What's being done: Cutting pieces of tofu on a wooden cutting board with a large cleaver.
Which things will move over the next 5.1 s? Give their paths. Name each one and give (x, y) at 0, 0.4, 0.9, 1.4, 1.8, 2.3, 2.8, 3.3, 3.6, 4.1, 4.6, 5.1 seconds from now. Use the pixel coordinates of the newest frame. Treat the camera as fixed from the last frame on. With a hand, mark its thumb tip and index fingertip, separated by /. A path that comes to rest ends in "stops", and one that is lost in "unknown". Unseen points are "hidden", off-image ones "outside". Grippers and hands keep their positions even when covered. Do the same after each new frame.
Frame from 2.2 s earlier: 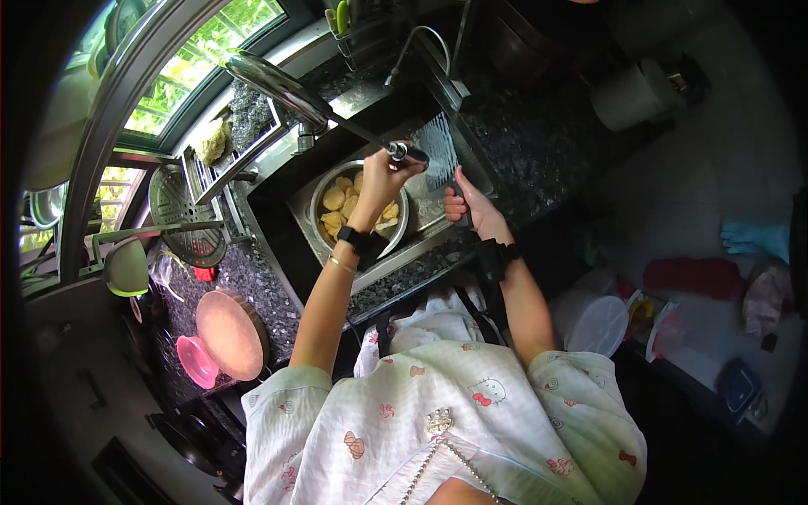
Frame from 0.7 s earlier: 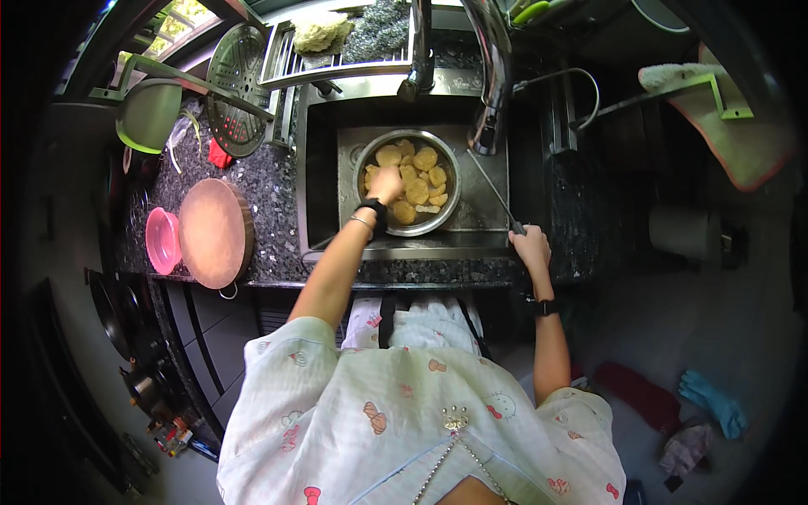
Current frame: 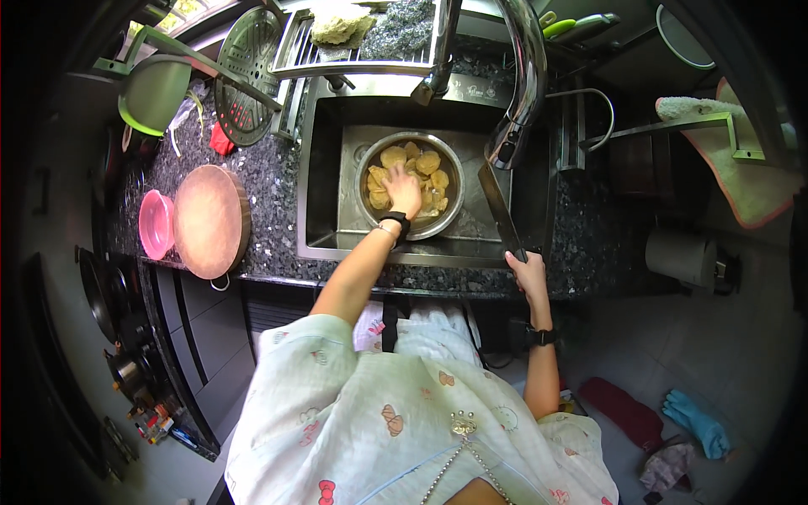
large steel cleaver: (499, 211) (483, 196) (436, 219) (223, 205) (200, 229) (199, 251) (196, 240) (192, 258) (194, 259) (195, 248) (213, 233) (248, 238)
round fried tofu piece: hidden (408, 183) (264, 207) (215, 218) (238, 237) (227, 236) (231, 233) (225, 238) (227, 237) (227, 236) (220, 239) (220, 239)
left hand: (411, 188)/(407, 185) (395, 195)/(391, 187) (258, 219)/(251, 218) (213, 224)/(209, 228) (237, 246)/(234, 254) (225, 255)/(219, 251) (230, 253)/(226, 251) (221, 256)/(219, 251) (223, 256)/(221, 252) (225, 256)/(222, 252) (207, 242)/(193, 221) (189, 245)/(177, 226)
right hand: (506, 253)/(514, 269) (488, 237)/(497, 251) (455, 245)/(464, 269) (273, 234)/(295, 246) (242, 254)/(268, 262) (239, 267)/(261, 265) (235, 254)/(261, 251) (233, 270)/(257, 270) (237, 273)/(261, 271) (238, 264)/(264, 261) (272, 256)/(290, 274) (303, 258)/(317, 280)

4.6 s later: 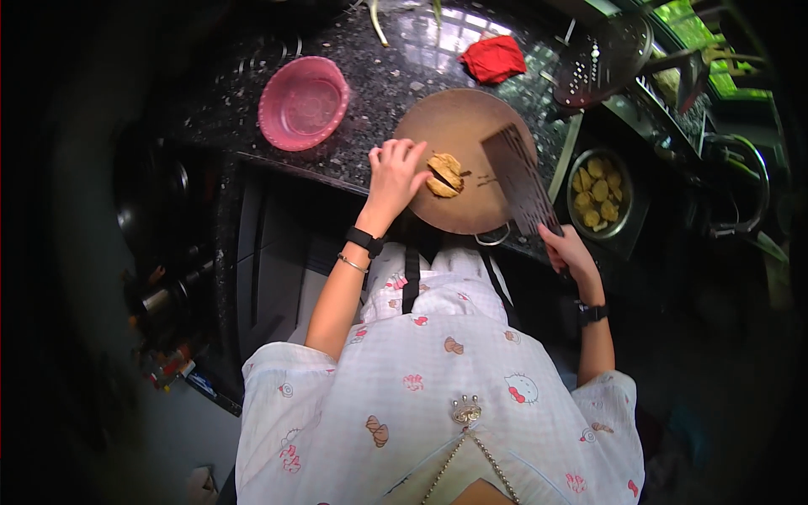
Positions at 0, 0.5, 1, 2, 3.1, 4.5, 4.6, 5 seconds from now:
large steel cleaver: (521, 183) (518, 196) (481, 213) (425, 198) (518, 211) (497, 172) stops
pink plastic bowl: (303, 104) (339, 122) (348, 128) (348, 128) (348, 128) (705, 299) (753, 331) hidden
round fried tofu piece: (443, 175) (443, 175) (449, 172) (398, 162) (454, 166) stops
left hand: (422, 172)/(417, 139) (370, 163)/(367, 132) (429, 187)/(454, 152) (395, 185)/(411, 149) (387, 155)/(373, 130) (590, 243)/(585, 225) (578, 247)/(574, 229) (590, 258)/(586, 241)
right hand: (539, 225)/(555, 249) (537, 231)/(542, 255) (513, 236)/(533, 256) (463, 218)/(484, 237) (528, 246)/(533, 270) (698, 319)/(695, 323) (731, 348)/(728, 351) unknown

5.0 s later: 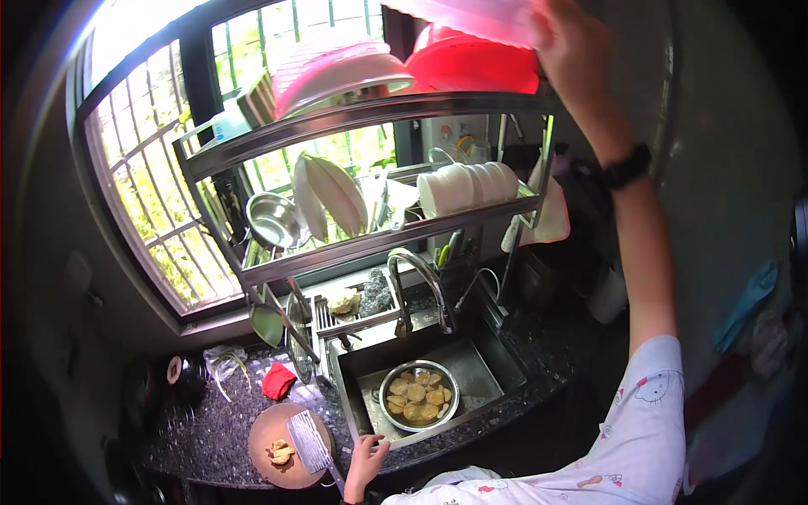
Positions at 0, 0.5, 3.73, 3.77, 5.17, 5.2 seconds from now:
pink plastic bowl: (473, 16) (345, 67) hidden hidden hidden hidden
white shallow dish: hidden hidden (221, 471) (218, 474) (222, 446) (220, 447)
left hand: (388, 445)/(382, 438) (381, 454)/(376, 445) (197, 482)/(199, 478) (201, 482)/(203, 479) (215, 462)/(216, 469) (218, 462)/(218, 466)
right hand: (524, 16)/(526, 4) (396, 48)/(388, 37) (367, 443)/(374, 446) (366, 449)/(374, 453) (344, 469)/(349, 477) (344, 469)/(351, 477)

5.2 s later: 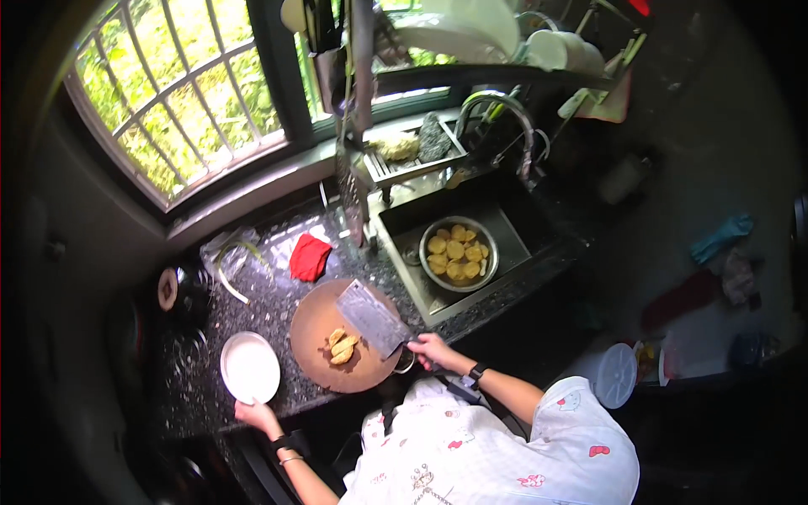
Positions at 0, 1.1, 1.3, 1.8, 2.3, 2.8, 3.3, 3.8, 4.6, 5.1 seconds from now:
large steel cleaver: (374, 321) (334, 361) (288, 366) (345, 342) stops
round fried tofu piece: (341, 346) (301, 350) (248, 363) (248, 371) stops
round fried tofu piece: hidden hidden hidden hidden hidden hidden hidden hidden (462, 246) (342, 358)
left hand: (250, 389)/(249, 395) (310, 363)/(291, 339) (262, 366)/(245, 351) (265, 378)/(247, 365) (364, 359)/(353, 345) (415, 362)/(402, 352) (441, 308)/(434, 298) (443, 335)/(434, 328) (417, 331)/(408, 324) (340, 365)/(323, 358)
right hand: (408, 344)/(415, 352) (374, 349)/(387, 351) (330, 356)/(343, 359) (390, 351)/(407, 358) (458, 257)/(466, 258) (447, 263)/(452, 260) (450, 264)/(451, 258) (433, 257)/(432, 257) (461, 254)/(462, 245) (348, 363)/(345, 349)

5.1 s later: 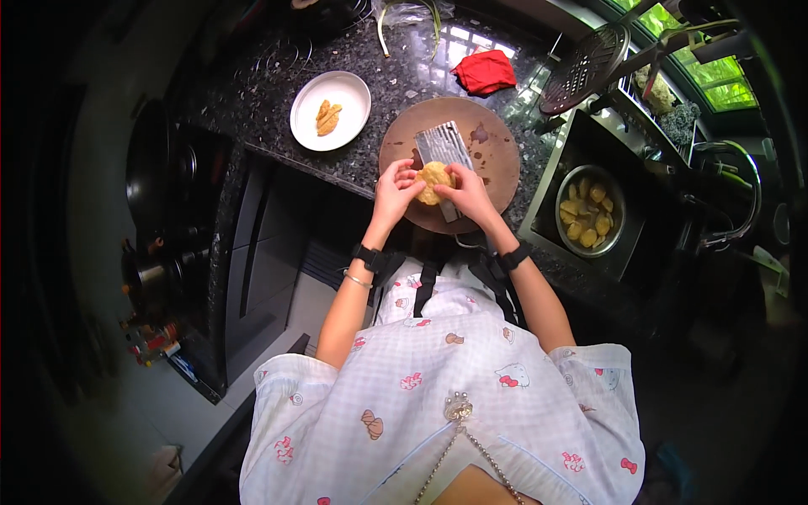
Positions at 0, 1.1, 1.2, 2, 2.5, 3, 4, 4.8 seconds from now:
large steel cleaver: (446, 154) (479, 158) (481, 159) (471, 157) (458, 142) (456, 142) (454, 147) (448, 144)
round fried tofu piece: (433, 181) (451, 180) (453, 172) (459, 157) stops
round fried tofu piece: hidden hidden (452, 189) (452, 189) (452, 185) (436, 194) stops
left hand: (425, 184)/(415, 163) (439, 176)/(431, 175) (444, 170)/(436, 167) (451, 176)/(457, 169) (458, 195)/(441, 147) (434, 192)/(418, 164) (443, 173)/(442, 165) (439, 171)/(437, 168)
right hand: (435, 190)/(446, 176) (502, 197)/(504, 191) (506, 198)/(509, 194) (503, 201)/(503, 194) (493, 185)/(493, 178) (487, 180)/(490, 180) (486, 203)/(486, 200) (481, 198)/(480, 194)

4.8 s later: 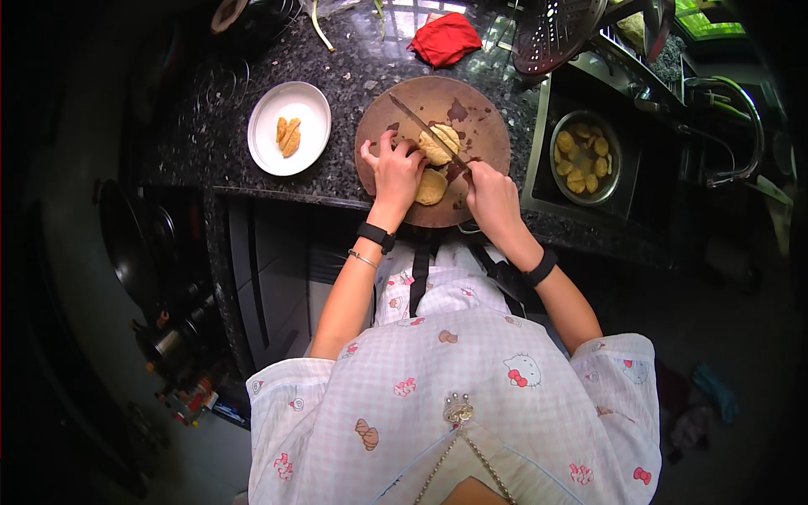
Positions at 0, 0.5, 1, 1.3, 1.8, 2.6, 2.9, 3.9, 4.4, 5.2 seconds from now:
large steel cleaver: (428, 133) (434, 148) (499, 150) (504, 175) (423, 135) (498, 149) (483, 141) (421, 164) (433, 167) (457, 172)
round fried tofu piece: (438, 144) (442, 143) (440, 144) (444, 148) (371, 122) (306, 123) stops
round fried tofu piece: (429, 187) (429, 187) (429, 187) (429, 187) (429, 187) (432, 186) (437, 166) stops
left hand: (424, 159)/(421, 156) (423, 159)/(420, 154) (420, 157)/(435, 130) (426, 151)/(454, 128) (363, 146)/(366, 101) (419, 200)/(432, 178) (422, 179)/(431, 164) (427, 187)/(435, 178) stops
right hand: (476, 181)/(474, 176) (479, 190)/(477, 183) (526, 181)/(532, 186) (539, 192)/(545, 196) (454, 148)/(458, 149) (522, 185)/(528, 190) (513, 181)/(521, 182) (480, 187)/(477, 183) (493, 194)/(491, 187) (518, 196)/(511, 188)

